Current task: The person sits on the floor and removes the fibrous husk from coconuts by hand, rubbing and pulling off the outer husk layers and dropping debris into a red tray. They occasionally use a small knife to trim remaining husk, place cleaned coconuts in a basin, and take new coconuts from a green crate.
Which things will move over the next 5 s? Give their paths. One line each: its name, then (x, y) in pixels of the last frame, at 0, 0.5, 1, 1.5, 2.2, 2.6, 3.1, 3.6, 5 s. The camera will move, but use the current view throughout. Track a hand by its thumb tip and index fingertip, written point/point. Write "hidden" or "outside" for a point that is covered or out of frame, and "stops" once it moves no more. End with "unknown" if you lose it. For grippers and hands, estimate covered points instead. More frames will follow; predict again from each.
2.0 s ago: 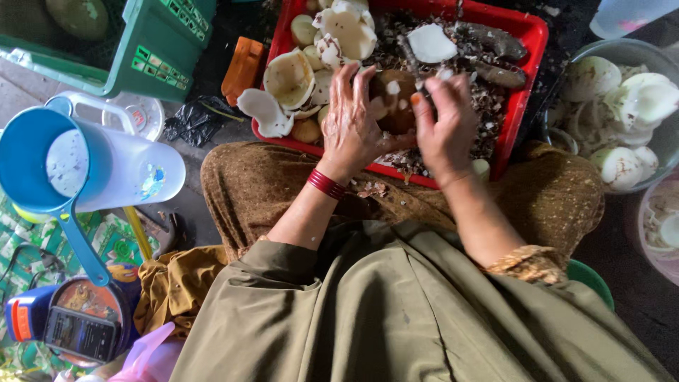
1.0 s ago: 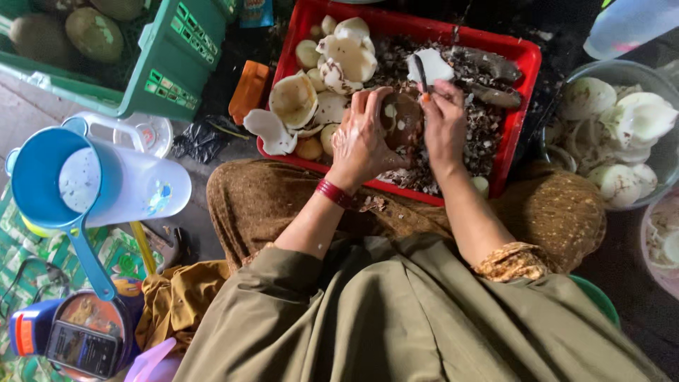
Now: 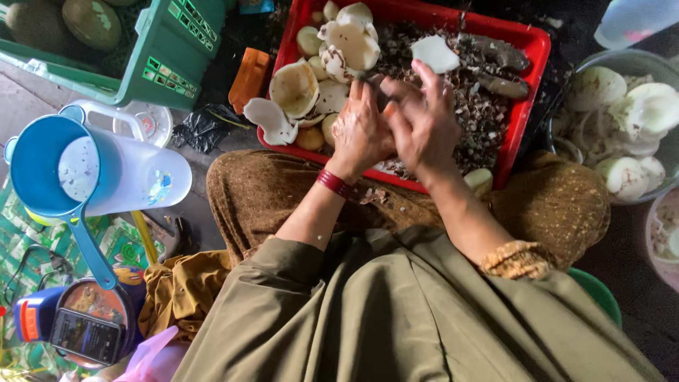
round brown-skinned coconut: (384, 110) (400, 113) (407, 114) (388, 117) (384, 114) (399, 111) (386, 114) (389, 112) (401, 115)
small dark peeling knife: (378, 91) (404, 77) (431, 63) (385, 92) (411, 72) (427, 59) (410, 83) (422, 81) (418, 87)
left hand: (407, 125)/(384, 77) (407, 141)/(388, 83) (415, 144)/(394, 79) (416, 144)/(390, 86) (411, 128)/(380, 80) (413, 141)/(386, 74) (407, 124)/(384, 84) (397, 138)/(376, 83) (414, 131)/(392, 89)
right hand: (400, 98)/(403, 83) (411, 85)/(412, 75) (430, 81)/(424, 76) (404, 98)/(409, 112) (420, 91)/(411, 87) (425, 89)/(421, 80) (414, 98)/(408, 87) (419, 97)/(411, 89) (413, 95)/(413, 94)

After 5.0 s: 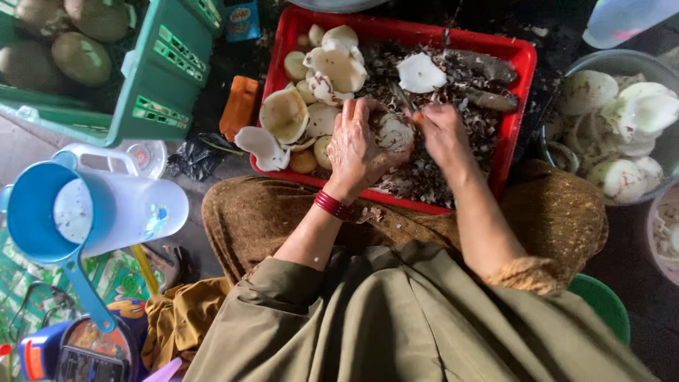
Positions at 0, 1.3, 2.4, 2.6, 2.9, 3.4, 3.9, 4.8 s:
round brown-skinned coconut: (389, 134) (388, 135) (392, 148) (382, 150) (394, 145) (385, 145) (376, 138) (385, 136)
small dark peeling knife: (406, 102) (416, 100) (409, 123) (386, 115) (420, 101) (391, 112) (404, 115) (404, 95)
left hand: (404, 149)/(379, 108) (395, 140)/(375, 113) (411, 163)/(387, 128) (408, 158)/(386, 125) (407, 161)/(383, 127) (406, 160)/(382, 122) (397, 172)/(343, 113) (399, 172)/(382, 105)
right hand: (402, 111)/(402, 109) (422, 113)/(411, 107) (408, 125)/(403, 125) (410, 124)/(409, 124) (417, 122)/(409, 123) (411, 118)/(401, 109) (408, 129)/(402, 113) (411, 118)/(398, 110)

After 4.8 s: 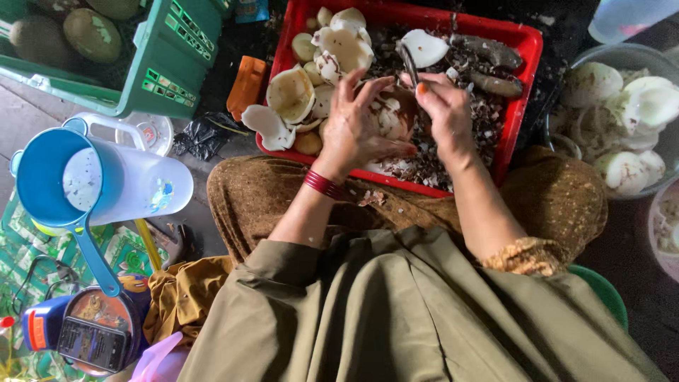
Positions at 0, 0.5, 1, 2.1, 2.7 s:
round brown-skinned coconut: (389, 114) (386, 117) (393, 120) (395, 111) (379, 130)
small dark peeling knife: (411, 69) (370, 120) (412, 75) (418, 57) (367, 122)
left hand: (402, 151)/(388, 81) (399, 126)/(390, 84) (395, 150)/(392, 88) (400, 125)/(394, 62) (405, 136)/(384, 76)
right hand: (416, 92)/(404, 86) (395, 114)/(401, 92) (413, 96)/(413, 87) (419, 72)/(411, 60) (390, 107)/(395, 95)

